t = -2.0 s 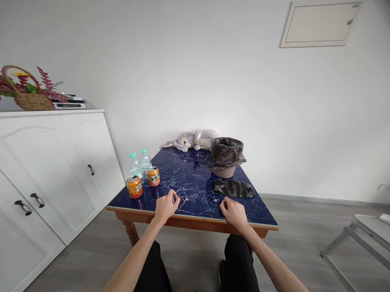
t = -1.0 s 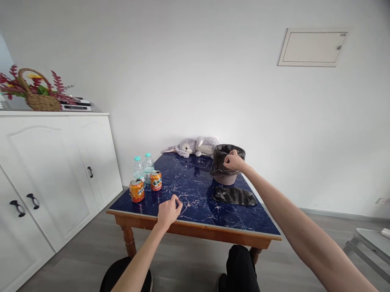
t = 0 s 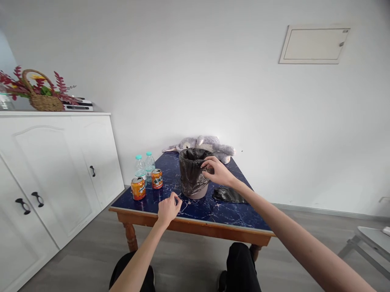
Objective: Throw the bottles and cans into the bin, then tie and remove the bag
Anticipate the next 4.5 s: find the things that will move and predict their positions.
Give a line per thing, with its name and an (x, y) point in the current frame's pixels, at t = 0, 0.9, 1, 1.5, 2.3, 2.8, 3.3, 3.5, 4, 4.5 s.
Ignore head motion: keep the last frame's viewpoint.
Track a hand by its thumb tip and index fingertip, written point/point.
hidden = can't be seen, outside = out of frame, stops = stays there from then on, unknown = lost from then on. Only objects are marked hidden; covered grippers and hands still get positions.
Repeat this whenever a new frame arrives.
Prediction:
clear water bottle with teal cap: (141, 169) (141, 169) (141, 169) (141, 169) (141, 169) (141, 169) (139, 170) (139, 171) (146, 143) (193, 148)
left hand: (178, 199)/(177, 200) (179, 199)/(178, 200) (179, 200)/(178, 202) (148, 184)/(138, 176) (148, 183)/(138, 177) (146, 163)/(142, 153) (139, 161)/(138, 157) (138, 162)/(137, 159) (147, 140)/(149, 131) (194, 139)/(196, 134)
right hand: (206, 172)/(203, 168) (232, 205)/(235, 205) (232, 205)/(234, 205) stops

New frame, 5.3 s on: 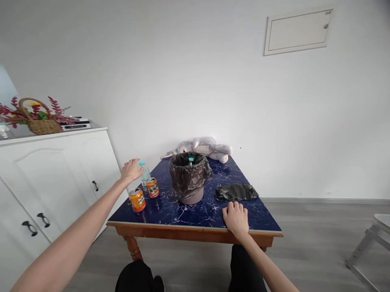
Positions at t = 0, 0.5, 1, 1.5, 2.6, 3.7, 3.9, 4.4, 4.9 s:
clear water bottle with teal cap: (145, 175) (145, 175) (150, 172) (152, 171) hidden hidden hidden hidden hidden
left hand: (144, 167)/(141, 160) (143, 170)/(143, 162) (149, 165)/(146, 162) (153, 162)/(150, 161) (168, 167)/(170, 159) (169, 225)/(166, 210) stops
right hand: (228, 208)/(230, 210) (228, 207)/(229, 210) (228, 207)/(229, 210) (228, 207)/(229, 210) (227, 207)/(228, 210) (225, 223)/(225, 211) stops

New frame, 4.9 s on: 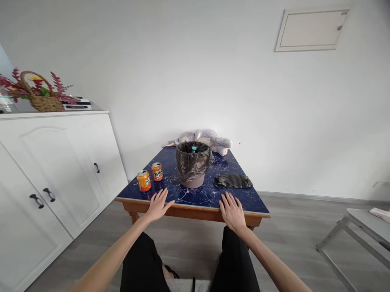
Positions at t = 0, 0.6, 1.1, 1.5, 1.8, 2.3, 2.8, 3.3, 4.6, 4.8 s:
orange soda can: (144, 181) (144, 181) (144, 181) (145, 178) (144, 177) (139, 156) (191, 143) (184, 151) (184, 151) hidden
orange soda can: (157, 171) (157, 171) (157, 171) (157, 171) (157, 171) (157, 171) (157, 171) (157, 171) (179, 134) (194, 147)
left hand: (173, 201)/(170, 188) (173, 201)/(171, 189) (155, 184)/(157, 182) (151, 175)/(142, 168) (150, 176)/(140, 169) (143, 155)/(129, 147) (195, 143)/(185, 129) (165, 150)/(163, 146) (177, 135)/(170, 124) (196, 143)/(193, 133)

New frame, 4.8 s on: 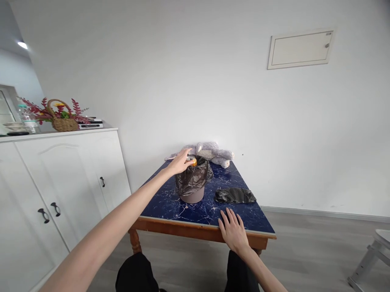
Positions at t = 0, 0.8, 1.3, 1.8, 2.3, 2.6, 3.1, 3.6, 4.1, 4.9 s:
orange soda can: (191, 161) (183, 164) stops
left hand: (193, 158)/(191, 147) (168, 214)/(161, 204) (167, 214)/(161, 205) (167, 213)/(161, 205) (168, 212)/(162, 204) (169, 212)/(163, 204) stops
right hand: (220, 221)/(221, 211) (219, 221)/(221, 211) (219, 222)/(221, 211) (220, 223)/(221, 211) (218, 220)/(222, 211) (217, 221)/(222, 212) (203, 199)/(205, 197) (200, 191)/(200, 192) (209, 181)/(208, 181) (211, 175)/(210, 175)

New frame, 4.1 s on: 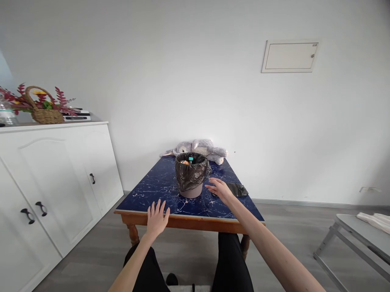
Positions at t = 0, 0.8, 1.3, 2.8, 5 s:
black plastic bin liner: (192, 170) (193, 171) (193, 169) (197, 159) (203, 167)
right hand: (210, 178)/(209, 178) (211, 172)/(209, 172) (217, 171)/(215, 173) (218, 150)/(218, 151) unknown

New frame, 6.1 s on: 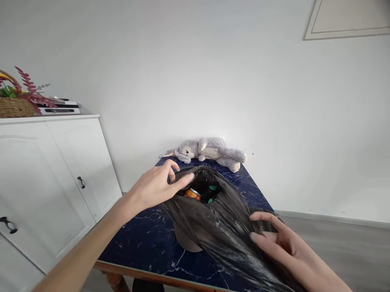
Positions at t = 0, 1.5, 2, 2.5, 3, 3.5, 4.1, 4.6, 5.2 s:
black plastic bin liner: (213, 215) (203, 221) (205, 191) (197, 189) (190, 189) (195, 191) (197, 185) (201, 191) (202, 189)
left hand: (188, 181)/(179, 176) (164, 227)/(173, 213) (173, 176)/(179, 170) (171, 154)/(172, 168) (199, 169)/(194, 169) (185, 155)/(180, 179) (202, 171)/(190, 148) (200, 189)/(197, 181) (190, 178)/(193, 185)
right hand: (260, 229)/(250, 223) (232, 279)/(229, 240) (241, 183)/(234, 171) (228, 145)/(222, 156) (189, 182)/(185, 175) (195, 159)/(196, 168) (180, 173)/(181, 182) (183, 166)/(197, 180) (215, 175)/(203, 170)

